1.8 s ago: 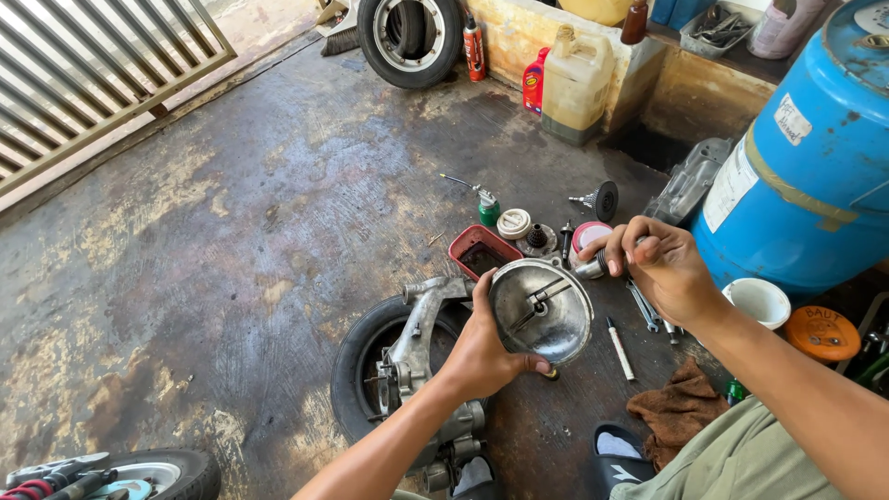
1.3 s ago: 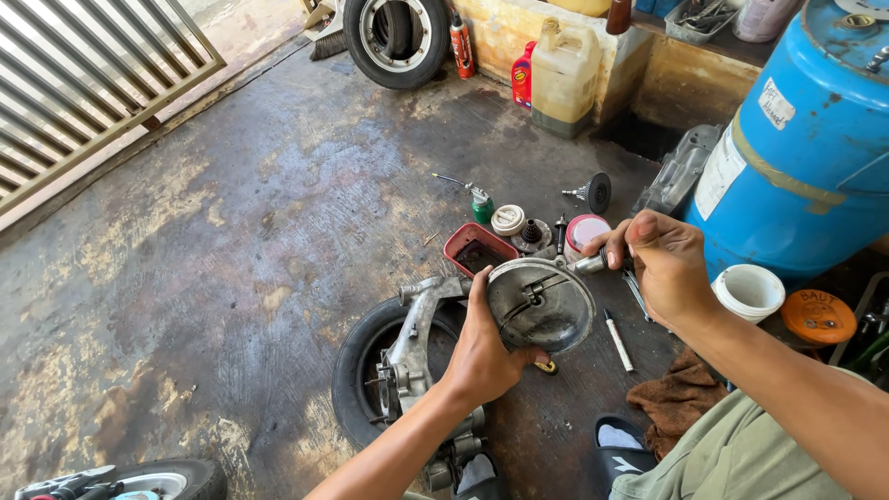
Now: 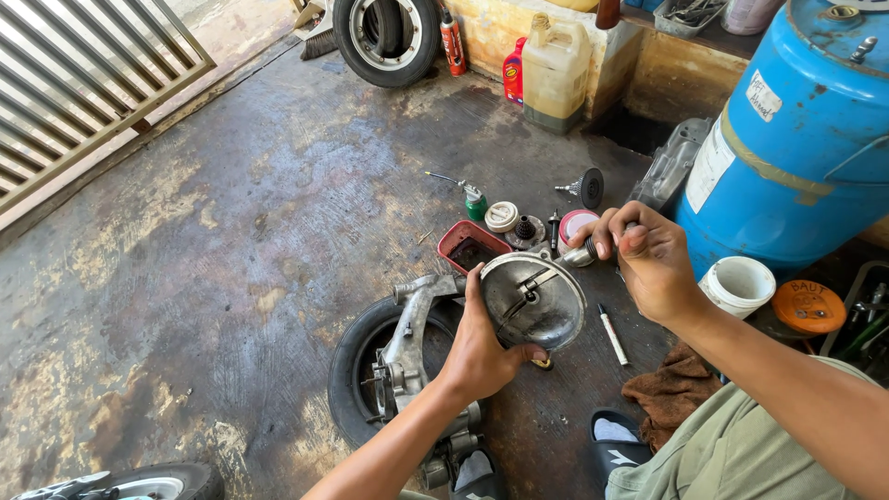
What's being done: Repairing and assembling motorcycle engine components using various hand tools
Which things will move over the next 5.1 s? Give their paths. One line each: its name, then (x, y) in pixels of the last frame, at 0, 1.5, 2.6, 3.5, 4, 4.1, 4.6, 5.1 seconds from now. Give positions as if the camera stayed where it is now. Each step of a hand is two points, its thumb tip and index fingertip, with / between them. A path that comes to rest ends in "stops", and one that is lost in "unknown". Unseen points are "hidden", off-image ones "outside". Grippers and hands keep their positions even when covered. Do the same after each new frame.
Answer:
round metal clutch cover with lever: (532, 301) (531, 290) (548, 292) (545, 330) (586, 351) (587, 354) (591, 365) (588, 367)
left hand: (554, 356)/(482, 259) (545, 352)/(494, 260) (481, 282)/(469, 265) (445, 289)/(445, 274) (440, 290)/(440, 277) (440, 290)/(440, 277) (438, 294)/(437, 281) (422, 284)/(423, 291)
right hand: (639, 230)/(622, 250) (543, 289)/(536, 268) (586, 266)/(575, 256) (558, 301)/(554, 299) (594, 330)/(589, 325) (593, 334)/(588, 329) (599, 343)/(593, 336) (562, 311)/(566, 304)

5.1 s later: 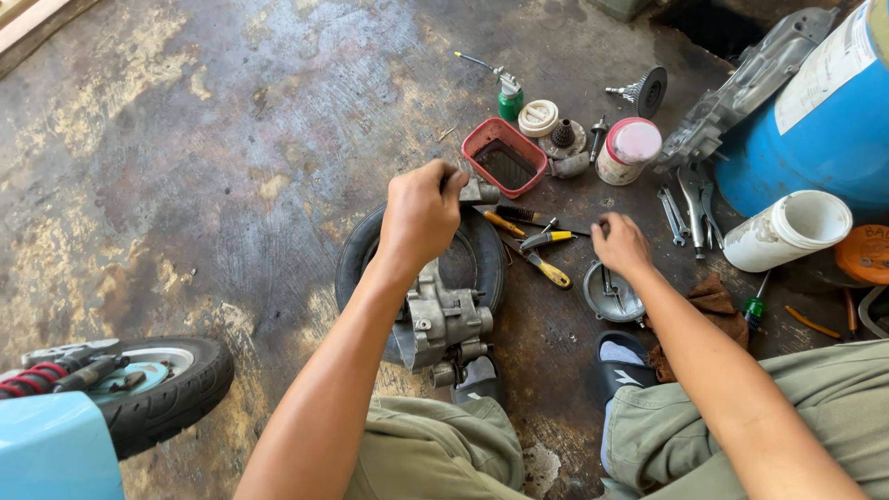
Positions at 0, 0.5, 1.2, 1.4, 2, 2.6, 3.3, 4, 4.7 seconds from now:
left hand: (462, 176)/(461, 184) (434, 171)/(430, 186) (508, 205)/(497, 198) (536, 226)/(526, 216) (777, 277)/(775, 254) outside outside outside (684, 230)/(674, 230)
right hand: (596, 230)/(602, 223) (497, 179)/(477, 174) (681, 185)/(666, 172) (760, 192)/(738, 179) outside outside outside outside (723, 258)/(723, 239)

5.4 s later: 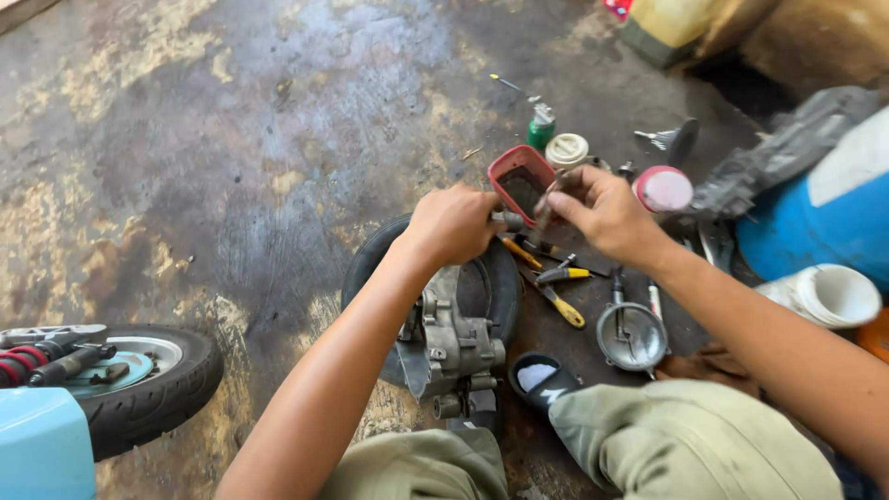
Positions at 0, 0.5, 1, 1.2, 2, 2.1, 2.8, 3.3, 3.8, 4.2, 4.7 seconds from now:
thin metal hand tool: (547, 211) (472, 240) (459, 244) (458, 244) (464, 247) (463, 247) (455, 237) (467, 245) (463, 234) (456, 236) (471, 235)
left hand: (498, 229)/(492, 219) (433, 244)/(441, 239) (441, 255)/(450, 248) (442, 255)/(452, 247) (441, 251)/(451, 245) (440, 250)/(451, 244) (438, 248)/(450, 241) stops
right hand: (548, 198)/(549, 188) (480, 244)/(478, 240) (466, 244)/(478, 245) (466, 244)/(478, 245) (473, 248)/(467, 245) (473, 249)/(466, 243) (464, 240)/(471, 240) (478, 249)/(483, 245) (475, 234)/(473, 230) (463, 235)/(474, 236) (483, 238)/(483, 231)

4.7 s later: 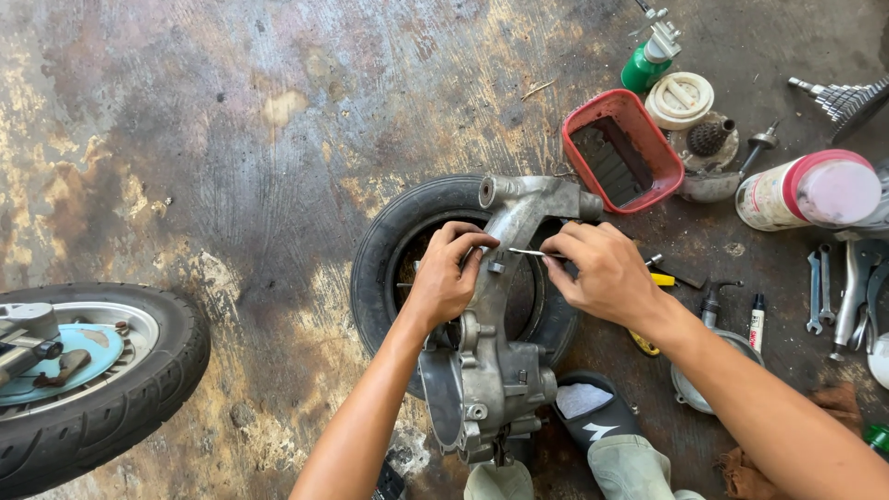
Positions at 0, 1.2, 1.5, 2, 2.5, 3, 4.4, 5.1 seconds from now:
thin metal hand tool: (531, 253) (531, 252) (517, 257) (520, 260) (519, 257) (528, 256) (484, 248) (463, 262)
left hand: (480, 254)/(497, 244) (479, 252)/(497, 244) (480, 255)/(498, 247) (481, 254)/(499, 248) (480, 254)/(499, 250) (481, 254)/(499, 247) (478, 249)/(492, 241) (446, 227)/(462, 234)
right hand: (546, 261)/(549, 251) (541, 257)/(551, 252) (523, 260)/(540, 260) (538, 269)/(542, 261) (530, 259)/(547, 262) (548, 264)/(556, 255) (505, 265)/(502, 260) (517, 256)/(506, 260)

